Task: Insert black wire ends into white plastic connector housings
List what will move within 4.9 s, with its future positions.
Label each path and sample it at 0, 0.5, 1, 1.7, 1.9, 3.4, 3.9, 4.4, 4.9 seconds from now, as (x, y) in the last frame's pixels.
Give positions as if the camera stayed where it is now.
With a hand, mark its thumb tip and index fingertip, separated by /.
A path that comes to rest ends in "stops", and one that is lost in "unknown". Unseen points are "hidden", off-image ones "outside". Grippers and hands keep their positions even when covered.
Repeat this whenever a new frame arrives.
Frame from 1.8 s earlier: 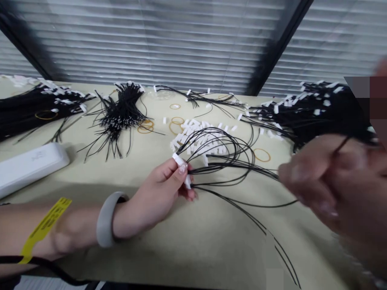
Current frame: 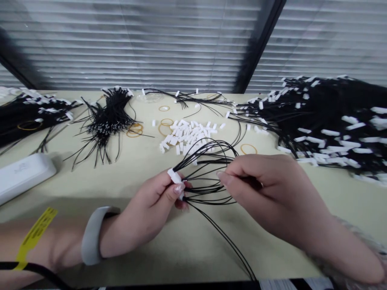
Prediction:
looped black wire harness with two white connectors: (210, 171) (211, 170) (210, 168) (212, 170) (211, 170) (210, 174) (212, 168) (207, 159) (202, 110)
left hand: (182, 182)/(188, 188) (186, 187)/(191, 197) (185, 193)/(189, 204) (186, 191)/(190, 205) (188, 195)/(192, 208) (191, 199)/(188, 213) (177, 169)/(181, 178) (175, 165)/(178, 174) (144, 124)/(152, 141)
right hand: (229, 178)/(234, 195) (217, 188)/(213, 199) (214, 186)/(211, 197) (204, 195)/(203, 206) (204, 194)/(203, 202) (203, 201)/(211, 220) (239, 174)/(263, 189) (218, 198)/(247, 213) unknown

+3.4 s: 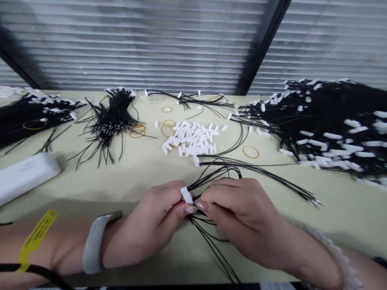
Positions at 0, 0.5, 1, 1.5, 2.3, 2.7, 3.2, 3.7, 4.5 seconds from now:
looped black wire harness with two white connectors: (213, 176) (214, 170) (209, 161) (208, 114) hidden hidden hidden hidden hidden
left hand: (194, 200)/(190, 215) (180, 171)/(183, 179) (177, 167)/(180, 175) (151, 127)/(157, 144) unknown
right hand: (206, 203)/(214, 221) (241, 176)/(265, 191) (220, 200)/(249, 215) unknown

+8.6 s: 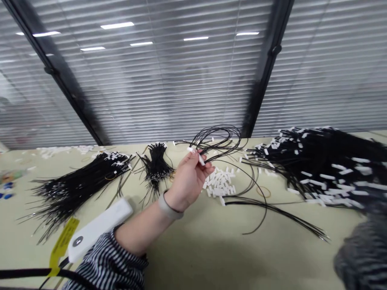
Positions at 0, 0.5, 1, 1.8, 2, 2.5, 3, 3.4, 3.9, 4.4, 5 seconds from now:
looped black wire harness with two white connectors: (221, 143) (204, 121) (231, 122) (239, 123) (238, 123) (240, 123) (238, 126) (240, 138) (247, 172) (248, 179) (238, 188)
left hand: (197, 152)/(201, 154) (186, 136)/(189, 137) (207, 131)/(213, 135) (215, 146)/(221, 141) (215, 145)/(222, 144) (214, 147)/(222, 143) (213, 147)/(223, 146) (219, 145)/(227, 150) (227, 146)/(230, 160) (226, 150)/(226, 159) (219, 152)/(218, 160)

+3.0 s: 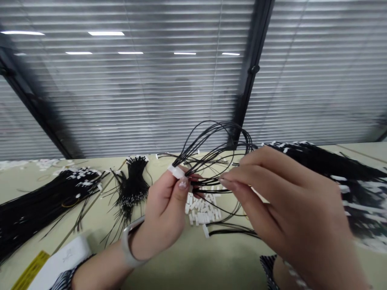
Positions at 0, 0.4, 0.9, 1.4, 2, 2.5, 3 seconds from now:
looped black wire harness with two white connectors: (215, 155) (217, 170) (225, 222) (226, 235) (214, 248) (209, 245) (219, 240)
left hand: (185, 181)/(198, 179) (194, 176)/(203, 182) (202, 181)/(205, 199) (200, 187)/(200, 199) (193, 187)/(191, 200) (193, 180)/(189, 196) (205, 192)/(202, 212)
right hand: (234, 179)/(226, 184) (237, 178)/(228, 180) (233, 187)/(216, 192) unknown

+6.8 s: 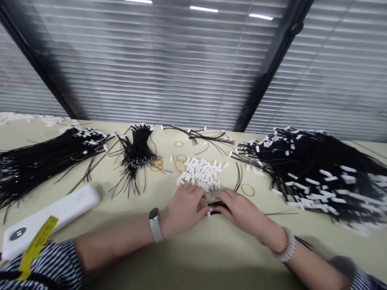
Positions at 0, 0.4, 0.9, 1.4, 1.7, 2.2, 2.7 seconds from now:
black wire bundle with one white connector: (233, 211) (231, 214) (231, 217) (240, 212) (245, 218) (234, 216) (237, 210)
left hand: (208, 209)/(205, 202) (204, 216)/(210, 206) (203, 213)/(207, 214) (191, 215)/(197, 211) (196, 227)/(203, 223) (196, 223)/(203, 219) (192, 203)/(190, 202)
right hand: (219, 206)/(216, 203) (222, 216)/(225, 213) (221, 218)/(218, 206) (247, 213)/(243, 215) (240, 201)/(232, 193) (194, 190)/(190, 190) (197, 190)/(196, 193)

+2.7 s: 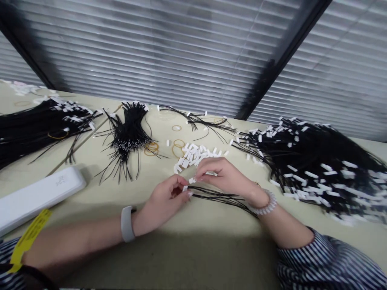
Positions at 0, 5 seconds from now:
right hand: (197, 179)/(195, 182) outside/(115, 269)

